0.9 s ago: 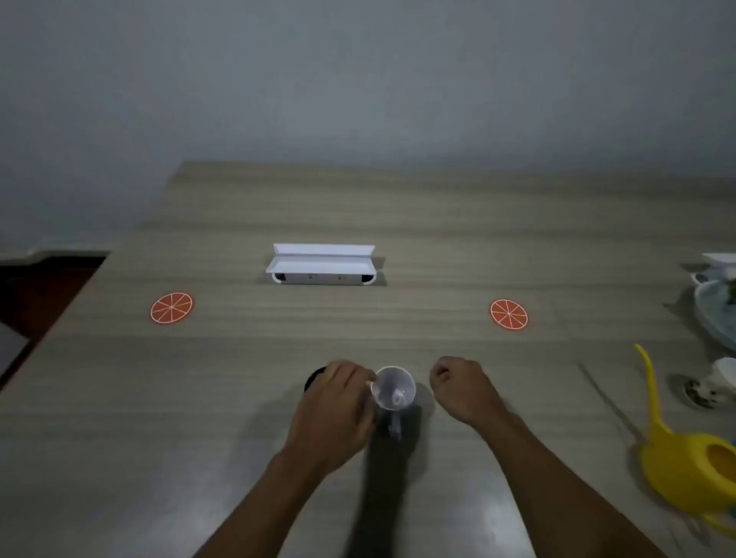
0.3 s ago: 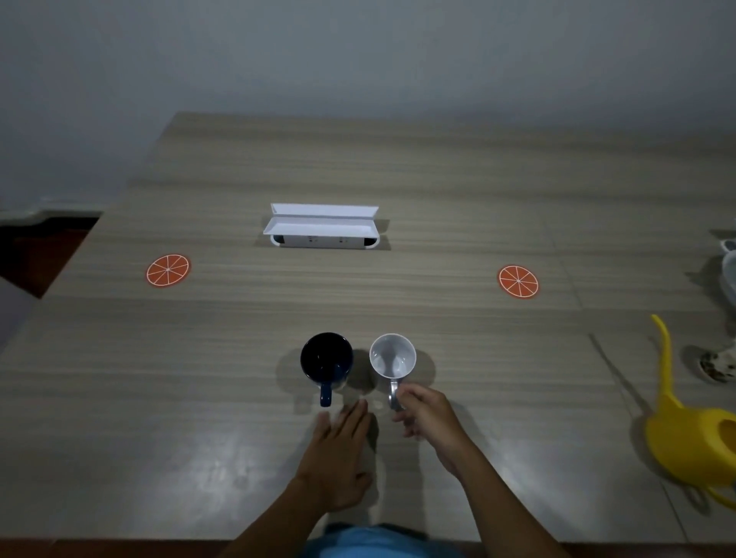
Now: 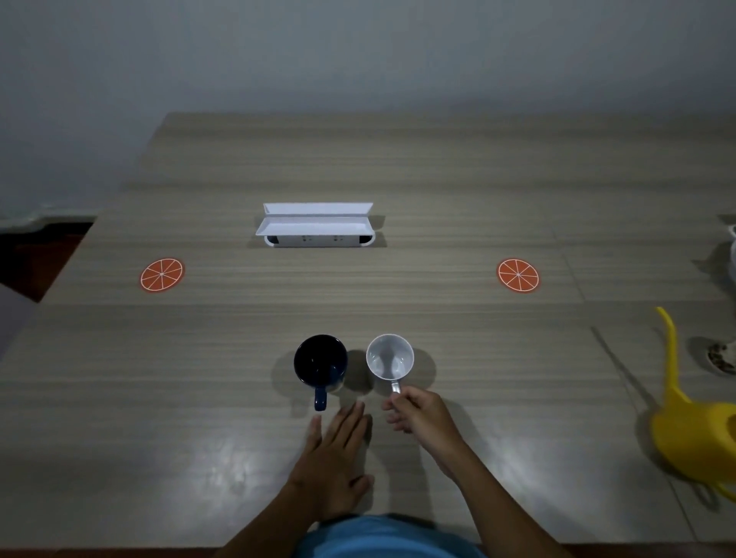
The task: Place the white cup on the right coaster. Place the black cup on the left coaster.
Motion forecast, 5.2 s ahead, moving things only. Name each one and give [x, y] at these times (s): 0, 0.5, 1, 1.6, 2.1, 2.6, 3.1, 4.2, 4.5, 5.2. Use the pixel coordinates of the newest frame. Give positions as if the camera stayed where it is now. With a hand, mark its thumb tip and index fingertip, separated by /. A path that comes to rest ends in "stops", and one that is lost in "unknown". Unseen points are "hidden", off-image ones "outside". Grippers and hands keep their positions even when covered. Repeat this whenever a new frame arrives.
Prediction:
white cup: [390, 360] [493, 320] [525, 263] [536, 247] [532, 254] [534, 255] stops
left hand: [372, 490]/[362, 427] [433, 409]/[414, 352] [469, 318]/[438, 288] [467, 318]/[438, 287] [466, 317]/[438, 287] [466, 318]/[437, 288] [466, 320]/[437, 289] [335, 435]/[327, 426] [318, 410]/[317, 408] [287, 384]/[301, 397]
right hand: [395, 396]/[387, 407] [489, 352]/[479, 361] [519, 295]/[510, 299] [544, 272]/[534, 275] [540, 277]/[530, 279] [540, 274]/[531, 275] [534, 288]/[536, 286] [402, 455]/[426, 413] [394, 451]/[422, 410] [353, 439]/[382, 394]

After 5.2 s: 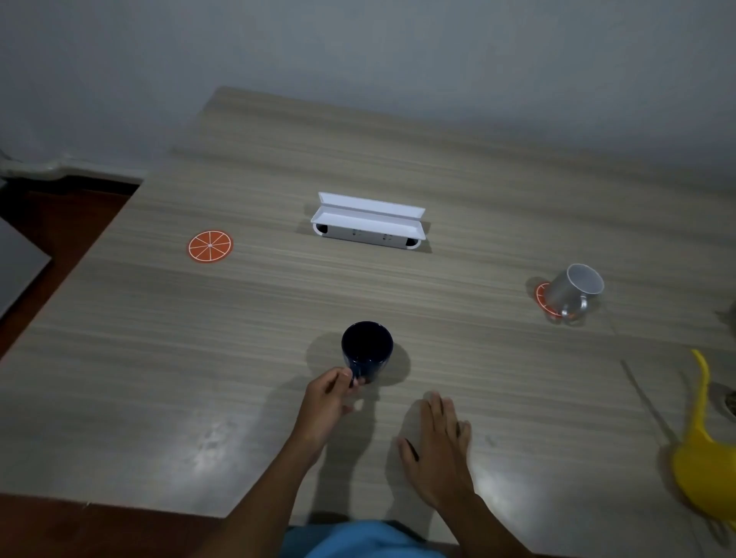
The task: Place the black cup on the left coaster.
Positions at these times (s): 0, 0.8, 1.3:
black cup: [367, 349] [223, 253] [198, 225]
left hand: [347, 372]/[359, 387] [197, 270]/[210, 270] [184, 241]/[189, 243]
right hand: [404, 435]/[426, 395] [256, 331]/[287, 300] [260, 335]/[289, 305]

